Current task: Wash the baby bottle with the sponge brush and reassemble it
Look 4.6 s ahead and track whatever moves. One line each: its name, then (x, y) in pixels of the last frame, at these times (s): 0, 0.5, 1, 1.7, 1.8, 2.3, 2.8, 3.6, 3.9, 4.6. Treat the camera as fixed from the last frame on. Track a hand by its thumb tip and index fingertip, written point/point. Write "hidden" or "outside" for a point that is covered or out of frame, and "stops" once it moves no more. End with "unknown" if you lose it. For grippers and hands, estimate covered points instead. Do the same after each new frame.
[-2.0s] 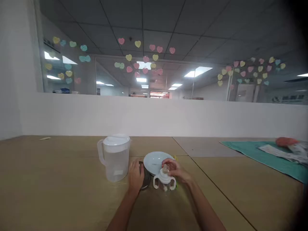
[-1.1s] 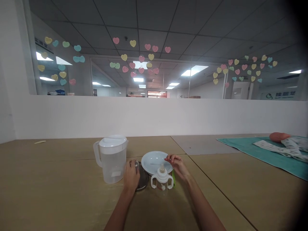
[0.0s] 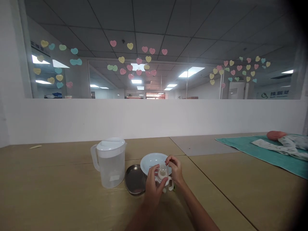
clear dome bottle cap: (163, 170) (163, 171) (163, 172) (163, 171) (163, 171) (174, 162) (168, 165) hidden hidden hidden
left hand: (165, 177)/(159, 166) (166, 178)/(160, 168) (158, 179)/(151, 165) (168, 188)/(160, 169) (168, 188)/(160, 169) (168, 188)/(162, 171) (168, 187)/(162, 170) (168, 188)/(160, 170) (169, 186)/(160, 169) (166, 185)/(157, 166)
right hand: (168, 163)/(168, 164) (167, 164)/(166, 166) (176, 162)/(172, 163) (161, 172)/(159, 165) (161, 169)/(159, 165) (172, 162)/(173, 156) (163, 163)/(163, 162) (157, 183)/(154, 168) (160, 182)/(155, 168) (172, 160)/(166, 155)

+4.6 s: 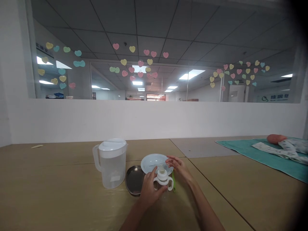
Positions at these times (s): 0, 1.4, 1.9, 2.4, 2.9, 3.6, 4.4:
white screw collar ring: (162, 173) (177, 155) (172, 161) (168, 164) (168, 161) (171, 161) (168, 164)
translucent silicone nipple: (162, 169) (181, 155) (174, 161) (169, 161) (172, 161) (173, 161) hidden
left hand: (166, 186)/(158, 167) (167, 187)/(159, 168) (167, 187)/(159, 168) (167, 187)/(160, 168) (164, 186)/(158, 166) (164, 185)/(158, 167) (130, 167)/(120, 163)
right hand: (172, 161)/(167, 157) (175, 157)/(179, 154) (172, 163)/(170, 157) (163, 165)/(165, 162) (166, 162)/(170, 161) (171, 163)/(170, 160) (170, 166)/(165, 155)

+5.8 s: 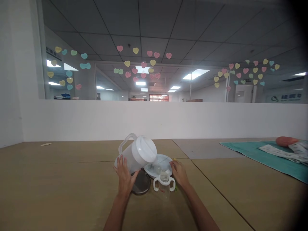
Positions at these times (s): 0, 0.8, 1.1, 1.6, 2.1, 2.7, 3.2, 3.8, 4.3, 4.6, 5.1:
clear plastic pitcher: (136, 155) (119, 157) (117, 158) (116, 160) (117, 162) stops
yellow sponge brush with green handle: (175, 161) (175, 161) (177, 168) (176, 165) (182, 161) (180, 156) (179, 156) (179, 156) (178, 152) stops
white screw collar ring: (168, 172) (168, 172) (168, 172) (168, 172) (168, 172) (168, 172) (164, 168) (159, 163) (162, 171) stops
bottle straw with white weight ball: hidden (162, 163) (162, 163) (162, 163) (162, 163) hidden hidden hidden hidden hidden (155, 167)
left hand: (138, 167)/(126, 157) (128, 164)/(107, 164) (127, 165)/(105, 165) (126, 164)/(104, 166) (132, 164)/(114, 160) (161, 170)/(165, 168) unknown
right hand: (172, 162)/(169, 164) (179, 166)/(178, 166) (175, 170)/(176, 175) (179, 172)/(178, 175) (182, 169)/(181, 171) (179, 167)/(178, 167) (180, 167)/(178, 167) (179, 166)/(178, 167) (180, 164)/(179, 163) stops

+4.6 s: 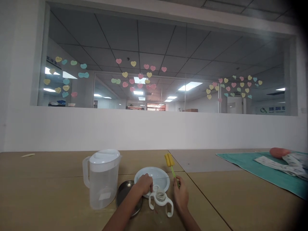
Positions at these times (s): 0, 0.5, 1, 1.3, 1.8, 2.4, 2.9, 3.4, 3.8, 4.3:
yellow sponge brush with green handle: (171, 167) (173, 166) (157, 173) (155, 176) (158, 173) (153, 180) (165, 173) (164, 175) (162, 177) (160, 180)
bottle straw with white weight ball: hidden (149, 184) (147, 179) (144, 178) (143, 178) (138, 175) (129, 174) (129, 193) (123, 197) (123, 197)
left hand: (151, 188)/(153, 192) (146, 182)/(149, 184) (146, 179)/(149, 181) (144, 178)/(147, 180) (144, 179)/(145, 178) (138, 177)/(141, 176) (129, 175)/(130, 173) (129, 186)/(128, 183) (144, 183)/(145, 180) (147, 186)/(148, 188)
right hand: (176, 178)/(175, 178) (177, 177)/(176, 177) (167, 178)/(166, 182) (165, 182)/(165, 181) (167, 181)/(167, 180) (167, 185)/(164, 185) (177, 182)/(173, 180) (174, 179)/(175, 180) (172, 180)/(174, 174) (171, 184)/(171, 183)

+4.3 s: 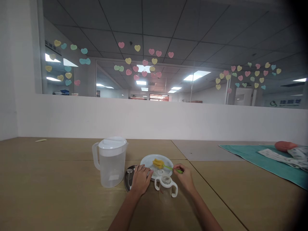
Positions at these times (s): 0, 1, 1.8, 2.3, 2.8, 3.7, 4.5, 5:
yellow sponge brush with green handle: (164, 166) (161, 167) (161, 165) (160, 169) (165, 158) (170, 164) stops
clear dome bottle cap: (153, 171) (150, 165) (150, 162) (149, 168) (136, 168) stops
left hand: (152, 170)/(152, 172) (150, 168)/(152, 161) (147, 167)/(150, 158) (148, 166)/(149, 161) (136, 169)/(137, 163) (155, 172)/(158, 175) (152, 167)/(152, 165) (151, 167)/(155, 167)
right hand: (174, 169)/(174, 168) (175, 169)/(175, 169) (176, 168)/(177, 169) (175, 169)/(176, 169) (178, 166)/(179, 165) (182, 163)/(185, 164) stops

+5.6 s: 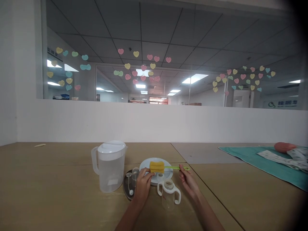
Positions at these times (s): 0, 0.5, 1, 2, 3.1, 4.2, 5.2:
yellow sponge brush with green handle: (164, 167) (164, 166) (164, 166) (170, 169) (168, 168) (166, 173) (163, 174)
white screw collar ring: (160, 176) (160, 176) (160, 176) (160, 176) (160, 176) (156, 178) (149, 177)
left hand: (150, 175)/(156, 175) (149, 176)/(156, 175) (148, 175)/(155, 173) (147, 173)/(152, 172) (143, 174)/(143, 179) (147, 173)/(149, 174) (150, 174)/(151, 172)

